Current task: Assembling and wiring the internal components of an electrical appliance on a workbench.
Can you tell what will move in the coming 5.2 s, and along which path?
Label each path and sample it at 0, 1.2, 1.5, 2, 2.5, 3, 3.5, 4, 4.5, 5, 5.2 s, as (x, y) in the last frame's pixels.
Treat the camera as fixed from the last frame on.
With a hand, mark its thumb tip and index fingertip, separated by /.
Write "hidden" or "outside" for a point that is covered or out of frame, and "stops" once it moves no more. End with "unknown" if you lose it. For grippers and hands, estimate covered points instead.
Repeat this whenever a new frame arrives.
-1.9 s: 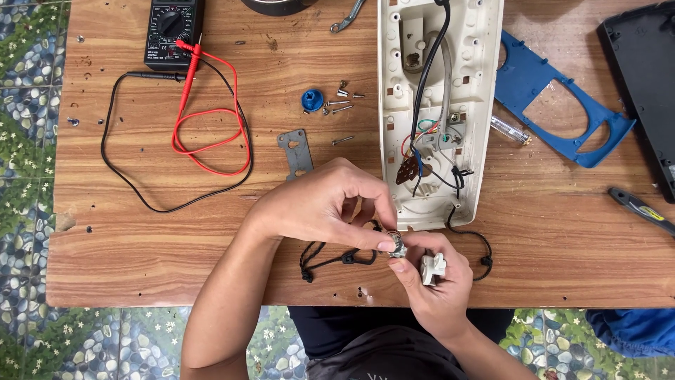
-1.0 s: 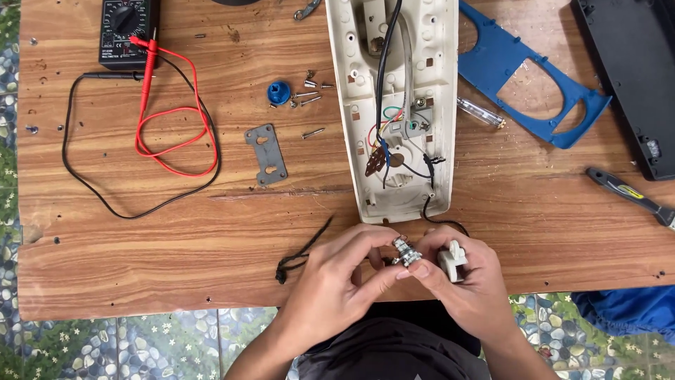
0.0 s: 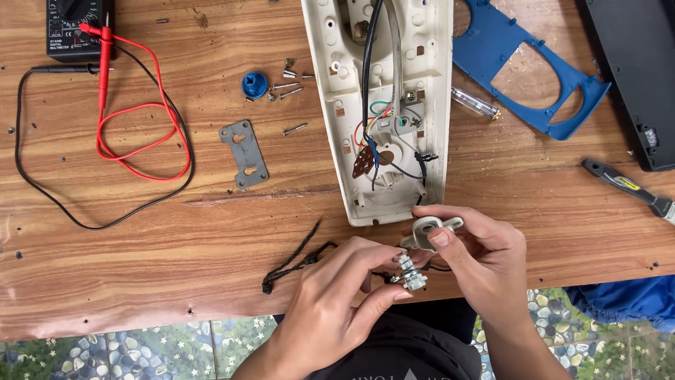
small metal switch mechanism with black pull cord: (410, 273) (405, 270) (410, 284) (419, 273) (407, 266) (396, 276) (391, 274) (390, 263) (394, 260) stops
white plastic switch housing: (430, 231) (410, 249) (411, 256) (425, 249) (417, 248) (409, 250) (404, 250) (403, 245) stops
left hand: (403, 287)/(396, 254) (403, 291)/(390, 262) (404, 301)/(408, 272) (415, 307)/(408, 274) (409, 284)/(407, 255) (404, 290)/(397, 264) (400, 289)/(389, 260) (403, 277)/(389, 250) (406, 272)/(388, 248) (408, 278)/(399, 233) (409, 280)/(397, 237)
right hand: (431, 230)/(418, 215) (419, 264)/(405, 236) (418, 270)/(407, 243) (428, 260)/(429, 239) (427, 261)/(423, 239) (425, 261)/(413, 237) (415, 256)/(409, 243) (413, 253)/(403, 227) (420, 249)/(411, 228) (423, 251)/(410, 230) (419, 253)/(410, 236)

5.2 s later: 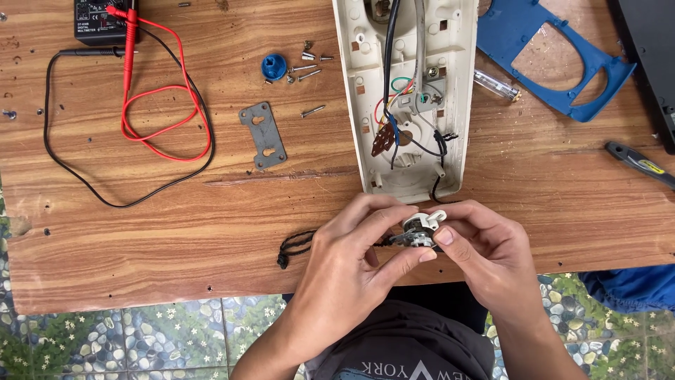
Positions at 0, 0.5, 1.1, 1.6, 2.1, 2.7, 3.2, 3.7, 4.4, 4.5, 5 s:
small metal switch mechanism with black pull cord: (418, 237) (423, 238) (434, 249) (433, 249) (432, 241) (438, 235) (436, 231) stops
white plastic switch housing: (424, 224) (428, 222) (438, 234) (439, 229) (440, 226) (446, 218) (444, 213) (446, 211) (445, 216) stops
left hand: (431, 254)/(419, 213) (434, 256)/(416, 233) (445, 270)/(413, 233) (445, 260)/(428, 244) (449, 253)/(416, 247) (452, 249)/(432, 231) (445, 247)/(431, 226) (445, 242)/(430, 223) (444, 244)/(425, 228) (444, 241)/(422, 225) (434, 241)/(420, 224)
right hand: (438, 233)/(428, 217) (448, 242)/(440, 218) (455, 259)/(456, 227) (456, 254)/(453, 225) (457, 246)/(450, 223) (459, 234)/(459, 218) (458, 232)/(457, 214) (464, 232)/(458, 209) (460, 237)/(455, 211) (459, 237)/(452, 210) (457, 240)/(449, 212)

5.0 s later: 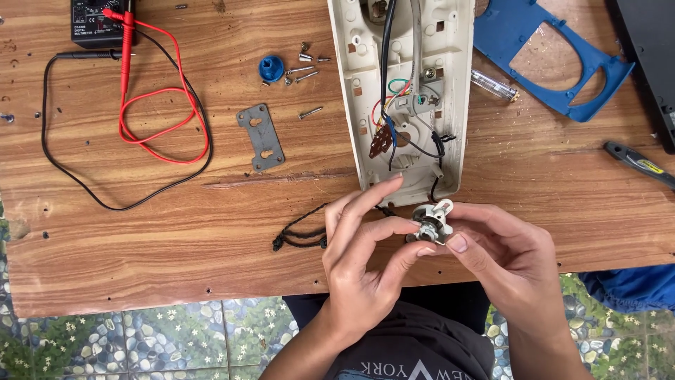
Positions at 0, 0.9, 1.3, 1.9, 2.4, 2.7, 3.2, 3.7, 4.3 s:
small metal switch mechanism with black pull cord: (427, 229) (427, 229) (420, 229) (436, 237) (444, 236) (449, 234) (442, 222) (453, 226) (452, 227)
white plastic switch housing: (436, 218) (432, 221) (428, 221) (438, 230) (449, 230) (456, 228) (452, 220) (461, 219) (463, 223)
left hand: (428, 242)/(414, 226) (425, 239)/(417, 228) (431, 240)/(414, 217) (434, 249)/(422, 224) (442, 243)/(434, 224) (436, 243)/(429, 225) (425, 231)/(423, 222) (428, 234)/(427, 220) (431, 236)/(432, 229)
right hand: (452, 241)/(444, 213) (451, 243)/(446, 215) (443, 247)/(439, 211) (450, 240)/(443, 217) (456, 240)/(448, 223) (462, 236)/(457, 219) (456, 226)/(452, 211) (465, 224)/(463, 212) (469, 228)/(466, 216)

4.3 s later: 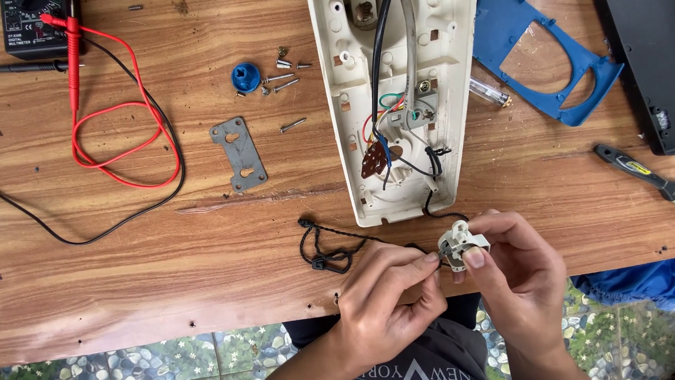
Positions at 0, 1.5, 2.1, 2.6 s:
left hand: (432, 266)/(433, 259) (436, 270)/(433, 257) (432, 267)/(429, 251) (426, 264)/(421, 244)

